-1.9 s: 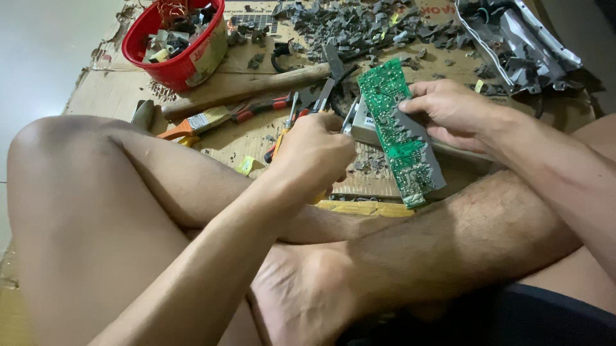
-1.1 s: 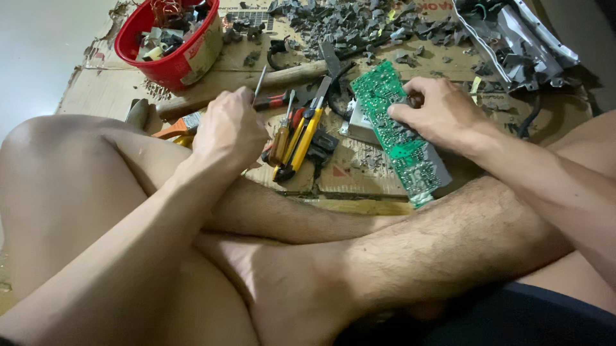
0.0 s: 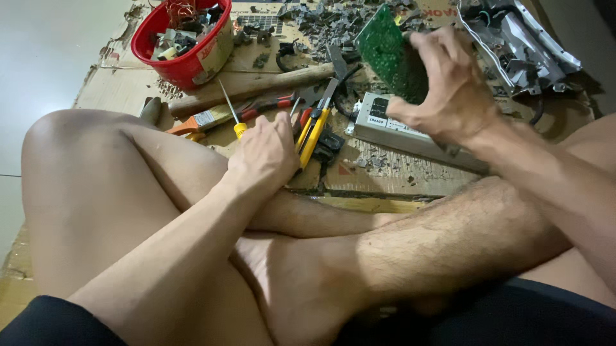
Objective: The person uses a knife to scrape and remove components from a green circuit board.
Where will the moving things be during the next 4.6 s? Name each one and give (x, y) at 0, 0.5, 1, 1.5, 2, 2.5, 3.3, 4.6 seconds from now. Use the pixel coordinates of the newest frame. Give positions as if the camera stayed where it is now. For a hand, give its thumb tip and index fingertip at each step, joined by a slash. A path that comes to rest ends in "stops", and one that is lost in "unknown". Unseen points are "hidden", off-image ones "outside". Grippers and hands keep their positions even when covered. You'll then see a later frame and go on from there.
green circuit board: (395, 56) (405, 128) (405, 131) (401, 134) (403, 134) (401, 134) (408, 141) (414, 163)
small amber-handled screwdriver: (288, 125) (319, 141) hidden hidden hidden hidden (362, 135) (376, 127)
left hand: (286, 131)/(284, 137) (322, 131)/(317, 138) (360, 151)/(362, 153) (354, 159)/(363, 154) (375, 151)/(377, 150) (385, 134)/(383, 143) (363, 141)/(369, 138) (370, 144)/(370, 157)
right hand: (388, 106)/(404, 60) (392, 160)/(391, 115) (401, 152)/(404, 119) (400, 153)/(392, 117) (413, 148)/(391, 115) (402, 149)/(385, 127) (386, 134)/(382, 130) (387, 141)/(398, 137)

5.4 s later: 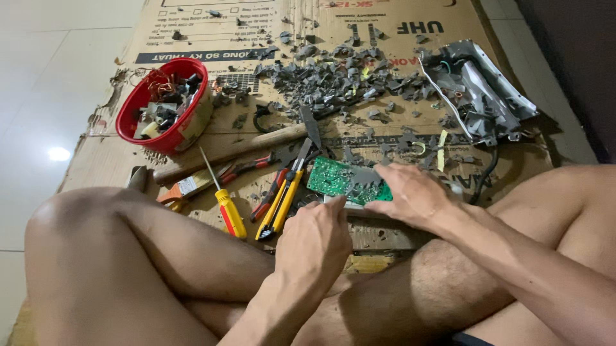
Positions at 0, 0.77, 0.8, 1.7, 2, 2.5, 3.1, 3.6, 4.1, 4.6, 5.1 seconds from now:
small amber-handled screwdriver: (333, 205) (349, 194) (347, 194) (343, 177) (334, 192) (335, 192) (333, 195) (342, 191) hidden hidden hidden
left hand: (337, 206)/(340, 226) (361, 212)/(359, 203) (360, 213)/(358, 201) (340, 192)/(345, 185) (333, 202)/(337, 193) (334, 206)/(340, 195) (331, 209)/(336, 200) (334, 207)/(341, 208) (339, 206)/(343, 203) (325, 187)/(331, 196) (328, 204)/(333, 200)
right hand: (366, 211)/(381, 189) (385, 195)/(376, 175) (385, 195)/(376, 175) (376, 199)/(370, 174) (353, 181)/(356, 167) (366, 163)/(369, 167) (356, 176)/(364, 173) (374, 196)/(358, 173) (377, 181)/(356, 173) (367, 182)/(358, 175) (370, 185)/(361, 172)

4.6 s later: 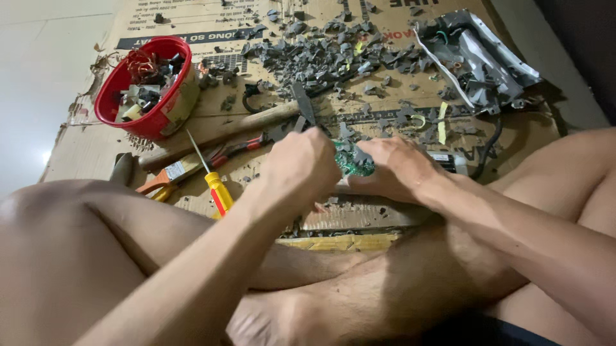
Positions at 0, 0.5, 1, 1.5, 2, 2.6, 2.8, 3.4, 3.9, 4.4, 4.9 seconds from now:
green circuit board: (360, 161) (361, 160) (359, 158) (361, 160) (358, 159) (355, 159) (360, 160) (358, 159) (359, 157) (354, 169) (373, 160)
small amber-handled screwdriver: hidden hidden (324, 143) (334, 147) (331, 159) (334, 161) (340, 168) (329, 157) (328, 150) (311, 167) (326, 189)
left hand: (321, 161)/(329, 171) (326, 179)/(331, 175) (326, 161)/(333, 164) (322, 170)/(327, 173) (327, 170)/(333, 180) (339, 162)/(343, 160) (328, 164)/(341, 166) (328, 170)/(334, 171) (324, 167)/(334, 172) (312, 174)/(317, 168) (322, 201)/(330, 198)
right hand: (366, 157)/(356, 151) (369, 159)/(359, 148) (378, 159)/(360, 148) (378, 163)/(360, 148) (376, 165)/(361, 148) (366, 174)/(353, 148) (363, 177)/(357, 147) (371, 165)/(353, 141) (374, 167)/(356, 146) (361, 183)/(348, 142) (376, 206)/(354, 140)

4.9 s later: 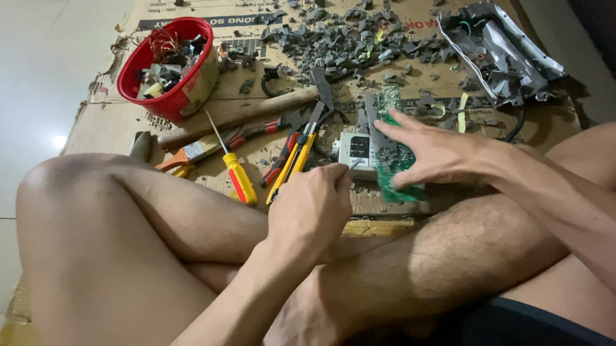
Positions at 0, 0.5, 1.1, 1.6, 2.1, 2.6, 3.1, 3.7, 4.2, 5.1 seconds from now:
green circuit board: (393, 144) (381, 135) stops
small amber-handled screwdriver: (347, 169) (353, 170) (358, 154) (358, 162) (353, 162) (355, 161) (357, 153) (364, 167) stops
left hand: (344, 180)/(350, 179) (342, 193)/(350, 180) (352, 179)/(358, 164) (349, 188)/(359, 178) (342, 182)/(352, 174) (348, 184)/(351, 164) (341, 166)/(351, 167) (360, 183)/(374, 179) (355, 177)/(360, 166) (361, 174)/(363, 167)
right hand: (395, 191)/(374, 124) (360, 175)/(369, 116) (381, 168)/(371, 114) (371, 170)/(373, 118) (374, 171)/(370, 115) (375, 167)/(372, 115) (382, 172)/(371, 120) (376, 177)/(372, 121) (374, 174)/(373, 119) (370, 174)/(372, 120)

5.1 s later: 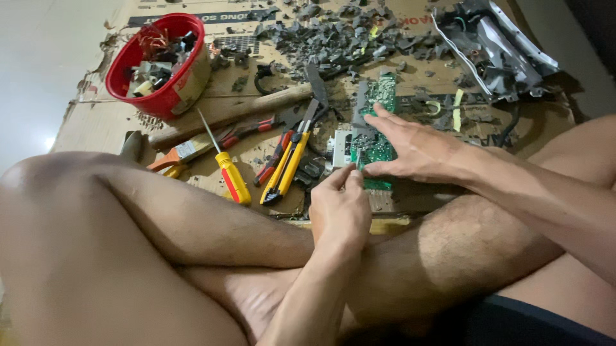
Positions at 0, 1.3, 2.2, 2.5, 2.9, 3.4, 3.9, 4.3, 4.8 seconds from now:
small amber-handled screwdriver: (357, 165) (348, 165) (352, 164) (353, 166) (333, 168) (356, 162) (355, 165) (352, 154) (358, 164)
left hand: (355, 173)/(357, 167) (344, 182)/(350, 167) (352, 176)/(354, 166) (348, 171)/(358, 165) (327, 170)/(338, 165) (358, 174)/(359, 169) (354, 170)/(358, 166) (358, 164)/(360, 160) (349, 181)/(369, 179)
right hand: (365, 173)/(366, 118) (360, 175)/(363, 116) (369, 172)/(367, 118) (363, 174)/(366, 116) (359, 174)/(364, 113) (371, 169)/(365, 116) (367, 170)/(366, 114) (379, 171)/(365, 118) (365, 173)/(374, 123)

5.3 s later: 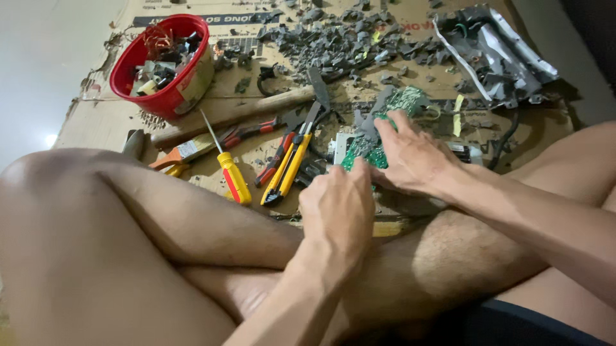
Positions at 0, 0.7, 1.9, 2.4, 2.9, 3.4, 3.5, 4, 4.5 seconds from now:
green circuit board: (381, 135) (387, 131) (371, 148) stops
small amber-handled screwdriver: (362, 161) (362, 154) (343, 159) (349, 150) (348, 162) (348, 149) (347, 151) (349, 165) (344, 163)
left hand: (362, 181)/(363, 171) (359, 175)/(363, 171) (336, 182)/(344, 170) (348, 175)/(355, 168) (346, 191)/(350, 179) (343, 160)/(347, 154) (337, 164)/(341, 157) (344, 190)/(347, 170) (340, 181)/(352, 180)
right hand: (388, 168)/(377, 122) (399, 162)/(381, 125) (367, 169)/(367, 132) (381, 164)/(378, 142) (367, 166)/(369, 137) (375, 167)/(376, 141) (373, 167)/(373, 140) (365, 170)/(373, 137) (367, 175)/(372, 137)

